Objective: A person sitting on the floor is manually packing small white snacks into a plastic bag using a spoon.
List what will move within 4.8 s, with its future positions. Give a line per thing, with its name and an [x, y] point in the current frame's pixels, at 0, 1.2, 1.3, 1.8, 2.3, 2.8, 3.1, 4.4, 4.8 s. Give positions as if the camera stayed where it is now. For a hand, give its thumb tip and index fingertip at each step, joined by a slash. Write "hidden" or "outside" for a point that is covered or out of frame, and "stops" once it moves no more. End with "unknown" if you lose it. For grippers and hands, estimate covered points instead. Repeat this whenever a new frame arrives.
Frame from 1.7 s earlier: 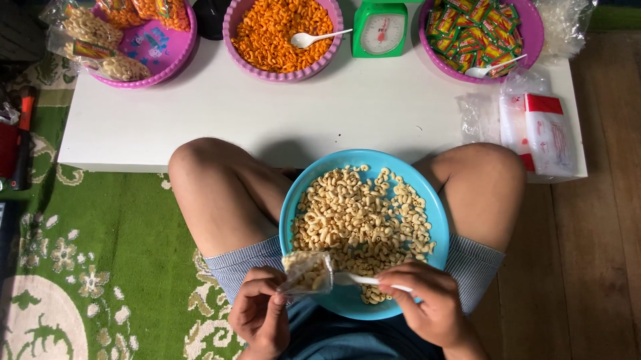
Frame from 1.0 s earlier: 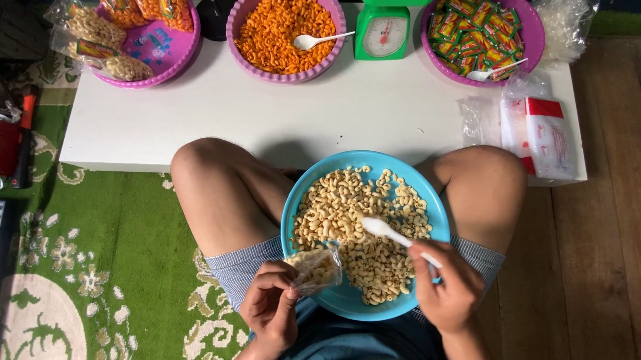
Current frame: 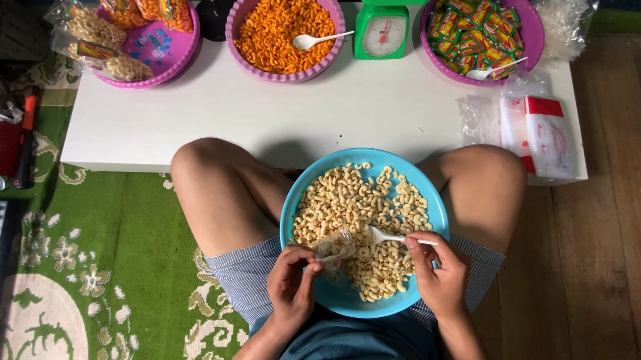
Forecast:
small clear plastic snack bag: [333, 250] [332, 248] [333, 248] [335, 250] [335, 254] [337, 260] [340, 269] [315, 227] [321, 233]
white plastic spoon: [399, 238] [403, 239] [408, 239] [409, 242] [383, 257] [354, 279] [369, 279] [403, 209] [402, 221]
left hand: [317, 263]/[315, 259] [318, 259]/[318, 259] [318, 259]/[318, 259] [323, 264]/[322, 263] [327, 270]/[328, 265] [318, 273]/[321, 274] [317, 263]/[320, 260] [289, 215]/[287, 209] [299, 223]/[299, 217]
right hand: [408, 245]/[407, 239] [425, 244]/[426, 236] [434, 243]/[433, 236] [436, 250]/[435, 243] [403, 264]/[401, 257] [387, 302]/[381, 302] [416, 308]/[406, 308] [426, 230]/[419, 218] [419, 231]/[412, 221]

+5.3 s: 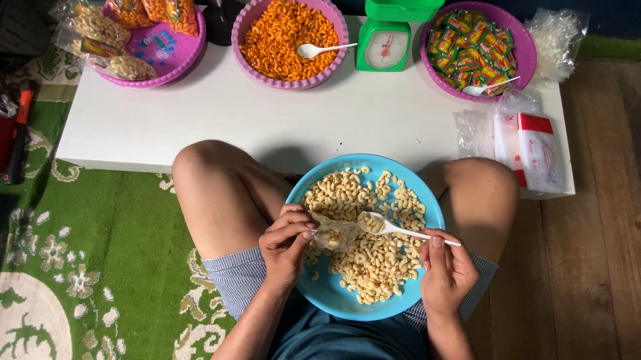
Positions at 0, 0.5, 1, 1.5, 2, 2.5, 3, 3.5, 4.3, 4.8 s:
white plastic spoon: [406, 231] [407, 234] [421, 236] [430, 234] [423, 246] [388, 252] [368, 256] [348, 249] [357, 248] [428, 211]
left hand: [311, 231]/[314, 228] [315, 226]/[313, 223] [313, 228]/[310, 226] [313, 227]/[311, 226] [315, 231]/[313, 230] [328, 240]/[327, 238] [328, 242]/[328, 240] [321, 234]/[318, 229] [315, 233]/[317, 231] [300, 227]/[300, 224]
right hand: [435, 242]/[426, 234] [439, 244]/[431, 237] [456, 245]/[446, 238] [462, 246]/[454, 239] [458, 263]/[450, 252] [417, 262]/[411, 252] [383, 268]/[377, 258] [374, 269]/[365, 263] [384, 259]/[374, 257] [450, 231]/[443, 221]

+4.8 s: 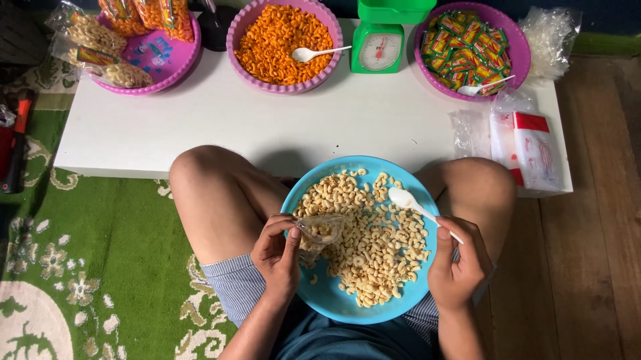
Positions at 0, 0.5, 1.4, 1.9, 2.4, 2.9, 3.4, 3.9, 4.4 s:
small clear plastic snack bag: [319, 234] [320, 234] [321, 233] [322, 232] [324, 233] [330, 235] [335, 235] [328, 233] [328, 234]
white plastic spoon: [423, 211] [389, 220] [414, 225] [424, 231] [421, 235] [381, 242] [349, 251] [366, 251] [445, 229]
left hand: [296, 229]/[296, 227] [296, 230]/[296, 228] [298, 229]/[298, 228] [299, 229]/[299, 228] [299, 231]/[299, 229] [313, 238]/[313, 236] [317, 240]/[317, 238] [308, 236]/[310, 233] [308, 234]/[308, 232]
right hand: [445, 230]/[438, 221] [398, 232]/[394, 220] [445, 238]/[441, 230] [456, 242]/[452, 233] [452, 247]/[447, 238] [413, 251]/[408, 242] [376, 274]/[364, 266] [394, 272]/[393, 265] [473, 247]/[473, 239]

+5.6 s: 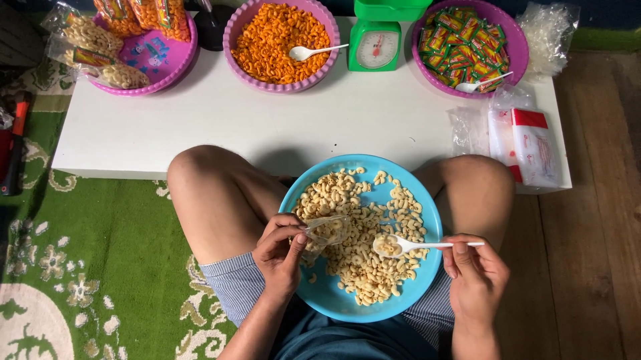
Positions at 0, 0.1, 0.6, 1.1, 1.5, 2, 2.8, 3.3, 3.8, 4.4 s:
white plastic spoon: [424, 245] [425, 245] [427, 241] [408, 244] [370, 237] [342, 251] [332, 255] [421, 230] [389, 246] [387, 237]
left hand: [304, 234]/[305, 231] [304, 234]/[305, 231] [305, 235]/[306, 232] [308, 235]/[309, 232] [312, 238]/[314, 235] [312, 239]/[313, 235] [294, 233]/[294, 229] stops
right hand: [459, 245]/[451, 242] [462, 245]/[453, 241] [463, 248]/[456, 246] [447, 248]/[439, 243] [402, 242]/[395, 236] [366, 268]/[353, 263] [360, 290]/[349, 281] [454, 251]/[449, 244] [409, 250]/[404, 247] [410, 248]/[404, 236]

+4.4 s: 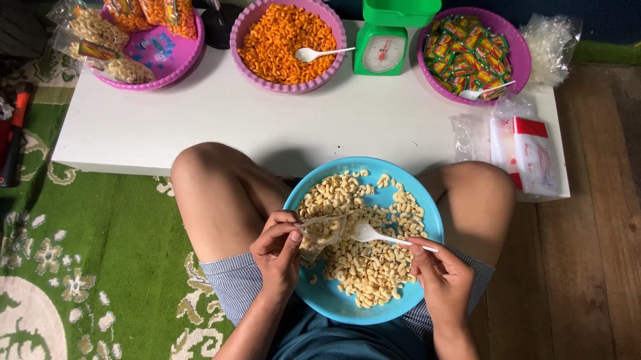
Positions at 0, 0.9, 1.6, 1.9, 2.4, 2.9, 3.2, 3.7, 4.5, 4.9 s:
small clear plastic snack bag: [322, 234] [321, 235] [325, 234] [325, 234] [324, 234] [327, 238] [331, 239] [326, 237] [329, 228] [338, 229]
white plastic spoon: [391, 239] [396, 229] [387, 230] [393, 232] [402, 235] [379, 237] [364, 243] [359, 229] [391, 243] [389, 168]
left hand: [299, 233]/[298, 228] [300, 233]/[300, 229] [301, 233]/[300, 229] [300, 233]/[300, 229] [302, 233]/[302, 229] [311, 237]/[312, 234] [316, 241]/[318, 236] [308, 236]/[308, 230] [306, 222]/[307, 221] [313, 225]/[314, 222]
right hand: [413, 251]/[407, 239] [413, 247]/[410, 236] [405, 242]/[402, 230] [417, 243]/[411, 233] [436, 246]/[429, 238] [412, 244]/[405, 235] [387, 254]/[383, 245] [387, 232]/[380, 224] [412, 250]/[406, 245] [453, 249]/[457, 246]

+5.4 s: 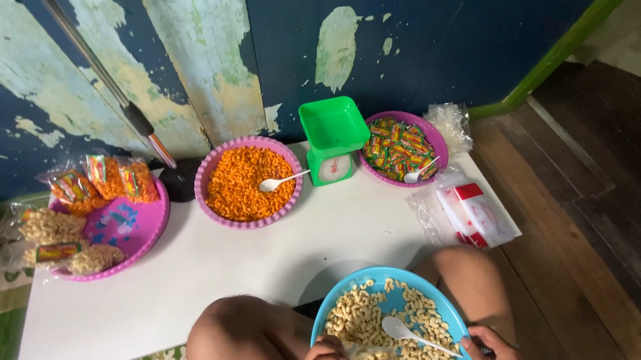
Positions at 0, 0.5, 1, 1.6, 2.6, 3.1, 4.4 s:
small clear plastic snack bag: [369, 353] [380, 334] [366, 255] [347, 227] [359, 204] [350, 131] [328, 130]
blue bowl of white snacks: [392, 330] [388, 321] [358, 266] [353, 253] stops
left hand: [333, 348]/[335, 344] [358, 335]/[357, 329] [344, 246]/[346, 242] [325, 214]/[326, 211] [340, 194]/[340, 187] [316, 182]/[318, 174] [296, 178]/[308, 158]
right hand: [463, 339]/[463, 337] [458, 328]/[457, 325] [416, 270]/[419, 273] [401, 255]/[408, 238] [381, 192]/[375, 188] [369, 112]/[362, 115] [348, 119]/[345, 100]

